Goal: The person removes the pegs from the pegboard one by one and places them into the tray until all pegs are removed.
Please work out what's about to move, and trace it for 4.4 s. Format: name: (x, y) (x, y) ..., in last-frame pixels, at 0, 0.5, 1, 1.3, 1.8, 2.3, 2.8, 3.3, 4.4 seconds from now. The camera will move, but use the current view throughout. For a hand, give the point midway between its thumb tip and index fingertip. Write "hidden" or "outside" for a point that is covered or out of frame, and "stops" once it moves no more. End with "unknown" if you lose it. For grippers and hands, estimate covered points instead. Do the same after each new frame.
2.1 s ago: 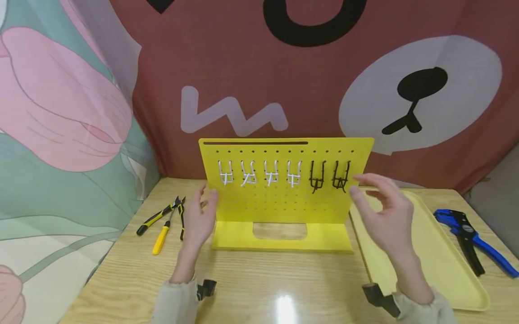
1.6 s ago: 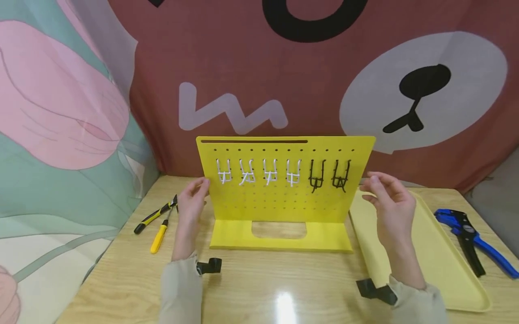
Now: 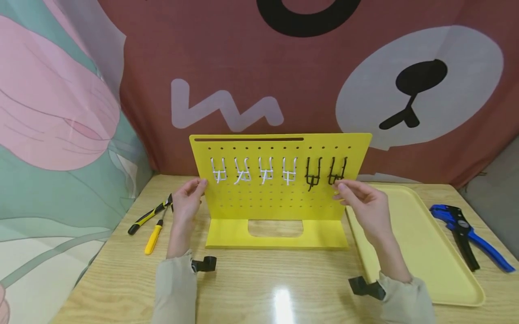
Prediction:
black wire peg hook: (337, 173) (334, 178) (341, 197) (357, 205) (365, 204) (358, 206) stops
right hand: (341, 184) (351, 184) (367, 189) (380, 196) (382, 191) (370, 190) (366, 189) (375, 175) (320, 186)

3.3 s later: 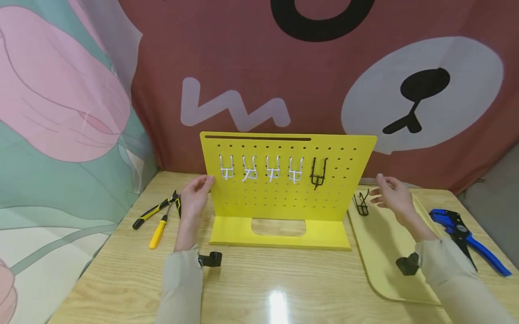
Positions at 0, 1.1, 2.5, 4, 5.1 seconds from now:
black wire peg hook: (318, 175) (318, 175) (316, 175) (336, 212) (393, 196)
right hand: (378, 177) (325, 186) (318, 191) (353, 208) (410, 187)

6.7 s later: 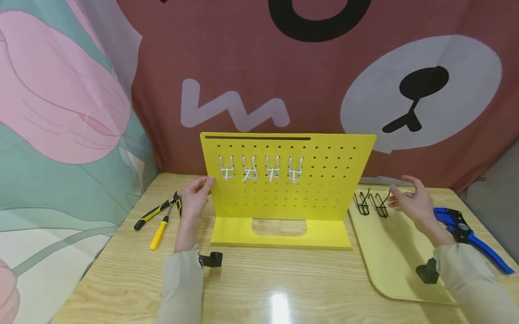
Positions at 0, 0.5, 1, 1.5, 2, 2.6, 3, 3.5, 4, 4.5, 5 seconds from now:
white wire peg hook: (295, 171) (295, 171) (295, 171) (295, 171) (295, 171) (296, 170) (296, 170) (295, 171) (294, 178) (293, 196) (305, 204)
right hand: (399, 181) (372, 185) (350, 183) (310, 180) (296, 176) (292, 181) (294, 180) (291, 185) (293, 189) (302, 192) (313, 199)

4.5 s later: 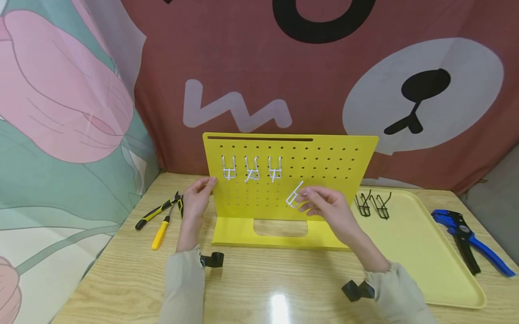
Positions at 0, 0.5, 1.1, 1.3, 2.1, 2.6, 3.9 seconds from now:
white wire peg hook: (295, 196) (306, 205) (336, 218) (349, 218) (402, 228) (406, 215) (401, 212)
right hand: (304, 193) (315, 199) (345, 211) (358, 212) (410, 216) (413, 205) (415, 196)

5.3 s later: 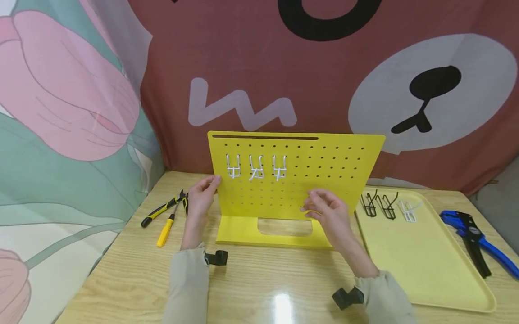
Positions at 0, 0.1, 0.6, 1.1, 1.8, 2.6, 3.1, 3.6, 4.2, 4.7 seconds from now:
white wire peg hook: (279, 169) (279, 169) (279, 169) (279, 168) (279, 167) (278, 168) (280, 182) (291, 194) (307, 206) (328, 215)
right hand: (311, 195) (303, 196) (282, 184) (275, 177) (275, 177) (276, 178) (286, 181) (299, 192) (320, 202) (339, 210)

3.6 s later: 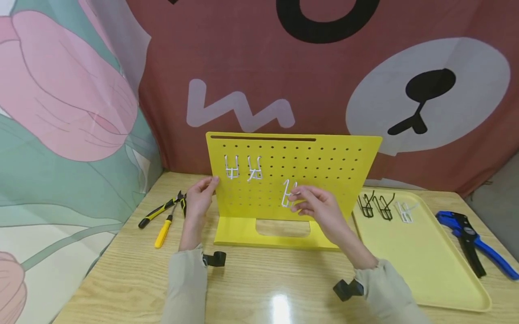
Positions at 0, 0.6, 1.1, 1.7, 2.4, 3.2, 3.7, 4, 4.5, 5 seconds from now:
white wire peg hook: (289, 194) (305, 206) (325, 215) (359, 220) (375, 233) (377, 238) stops
right hand: (296, 192) (318, 203) (336, 210) (370, 212) (384, 223) (385, 229) (384, 217) (366, 212) (320, 209) (286, 196)

